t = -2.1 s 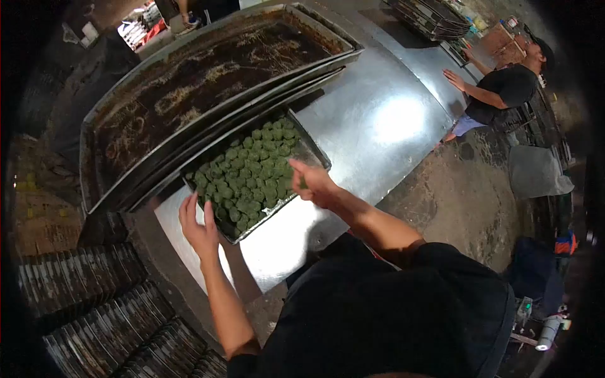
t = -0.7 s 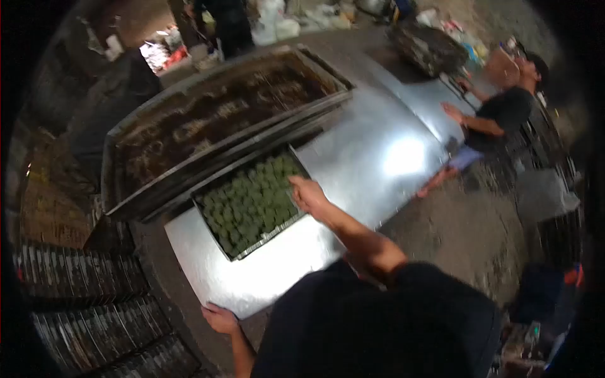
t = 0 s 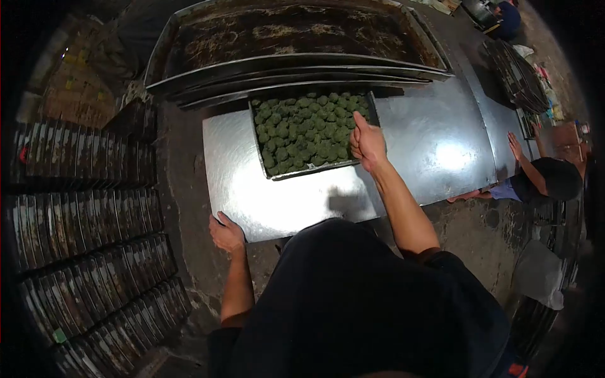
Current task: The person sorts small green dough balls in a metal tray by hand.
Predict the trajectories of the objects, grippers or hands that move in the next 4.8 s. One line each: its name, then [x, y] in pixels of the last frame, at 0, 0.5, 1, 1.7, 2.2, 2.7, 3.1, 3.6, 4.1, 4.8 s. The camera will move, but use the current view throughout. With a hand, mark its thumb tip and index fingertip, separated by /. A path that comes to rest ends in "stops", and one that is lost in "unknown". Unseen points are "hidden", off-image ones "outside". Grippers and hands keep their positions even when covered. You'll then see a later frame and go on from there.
small green dough ball: hidden hidden hidden [324, 80] [359, 95] [329, 99] hidden hidden hidden hidden
small green dough ball: hidden hidden hidden hidden hidden hidden [303, 78] [366, 125] [348, 119] hidden
right hand: [357, 115]/[360, 137] [314, 144]/[313, 131] [321, 67]/[330, 48] [320, 80]/[324, 70] [357, 79]/[352, 92] [319, 100]/[319, 95] [304, 73]/[297, 73] [373, 111]/[365, 121] [339, 117]/[338, 114] [302, 80]/[303, 80]

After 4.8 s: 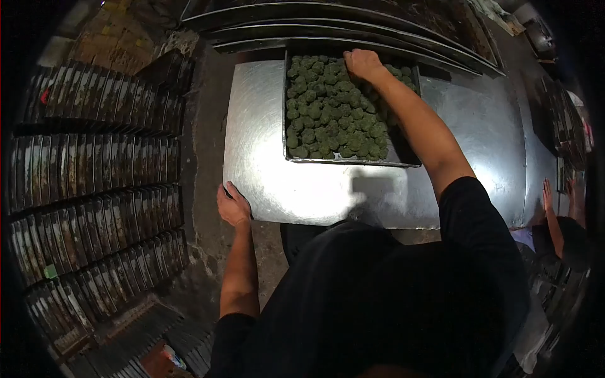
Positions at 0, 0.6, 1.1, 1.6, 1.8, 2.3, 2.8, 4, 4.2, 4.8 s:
small green dough ball: hidden [412, 111] [413, 133] [408, 137] [414, 146] hidden hidden hidden hidden hidden
small green dough ball: hidden hidden hidden hidden hidden hidden hidden hidden [428, 148] [389, 105]
right hand: [348, 61]/[350, 60] [411, 85]/[410, 101] [417, 117]/[404, 123] [422, 119]/[410, 132] [422, 123]/[413, 139] [372, 86]/[367, 77] [366, 61]/[365, 55] [427, 136]/[424, 158] [430, 132]/[422, 144] [382, 104]/[383, 95]

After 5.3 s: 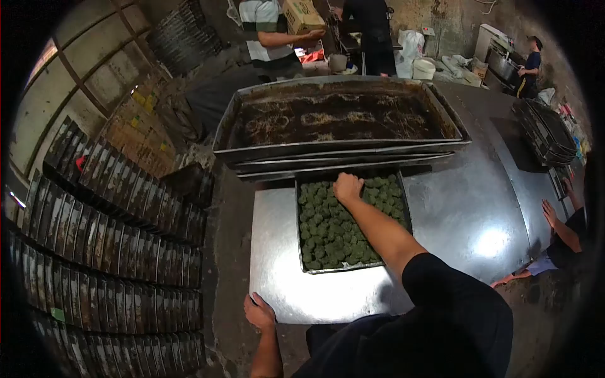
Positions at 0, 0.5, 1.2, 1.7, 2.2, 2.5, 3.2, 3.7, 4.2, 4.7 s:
small green dough ball: hidden hidden hidden hidden hidden hidden [351, 179] [411, 221] hidden hidden
right hand: [337, 184]/[341, 184] [368, 194]/[368, 212] [400, 213]/[400, 238] [399, 217]/[397, 239] [411, 218]/[407, 232] [383, 229]/[384, 226] [349, 187]/[347, 181] [411, 198]/[410, 217] [415, 223]/[414, 242] [409, 229]/[409, 244]

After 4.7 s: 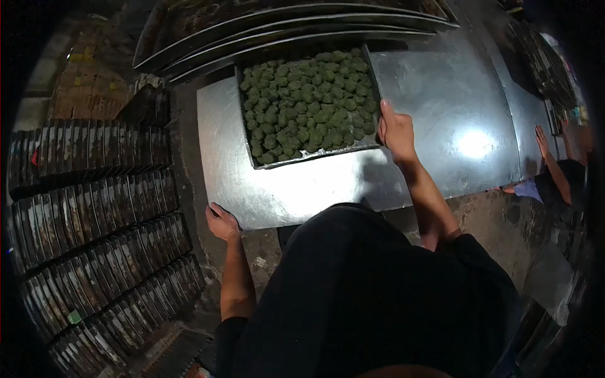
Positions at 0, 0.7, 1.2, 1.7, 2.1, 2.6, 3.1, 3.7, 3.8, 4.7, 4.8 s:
small green dough ball: hidden [327, 52] [345, 76] [365, 106] [381, 136] [393, 126] hidden hidden hidden hidden hidden
right hand: [378, 110]/[379, 128] [326, 52]/[329, 48] [400, 103]/[399, 135] [379, 124]/[378, 116] [382, 112]/[377, 129] [398, 105]/[390, 119] [303, 107]/[303, 93] [342, 85]/[351, 117] [352, 85]/[346, 100] [328, 78]/[327, 69] [330, 74]/[331, 65]

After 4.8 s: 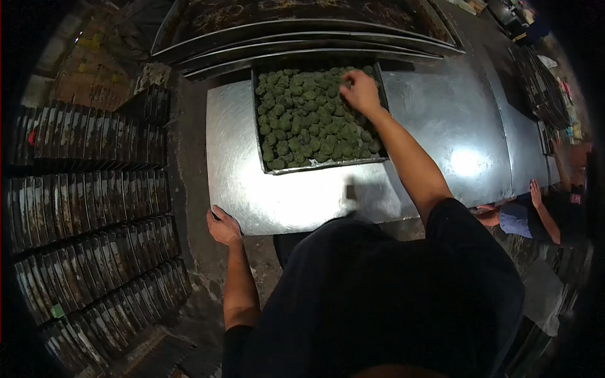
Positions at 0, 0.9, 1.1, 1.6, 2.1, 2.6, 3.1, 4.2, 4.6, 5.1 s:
small green dough ball: hidden hidden hidden hidden [318, 85] [360, 112] hidden [403, 131] hidden hidden
right hand: [346, 88]/[346, 79] [362, 118]/[366, 141] [323, 142]/[334, 145] [301, 84]/[296, 71] [319, 66]/[310, 74] [361, 92]/[353, 105] [380, 100]/[378, 126] [405, 109]/[400, 125] [407, 121]/[411, 147] [329, 89]/[325, 77]

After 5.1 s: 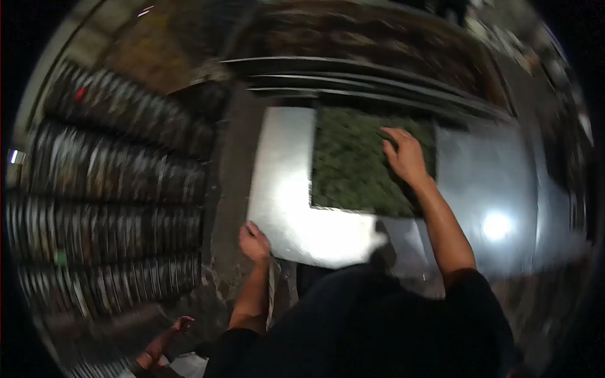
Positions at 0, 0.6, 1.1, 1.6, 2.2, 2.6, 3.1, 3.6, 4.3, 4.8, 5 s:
small green dough ball: hidden hidden hidden hidden hidden [425, 202] [433, 189] [428, 202] hidden hidden hidden
right hand: [388, 143]/[386, 130] [380, 113]/[382, 116] [414, 160]/[411, 184] [432, 166]/[429, 194] [436, 165]/[431, 194] [432, 175]/[426, 195] [443, 170]/[434, 178] [419, 194]/[421, 189] [351, 120]/[358, 107] [377, 127]/[378, 120] [396, 122]/[392, 142]

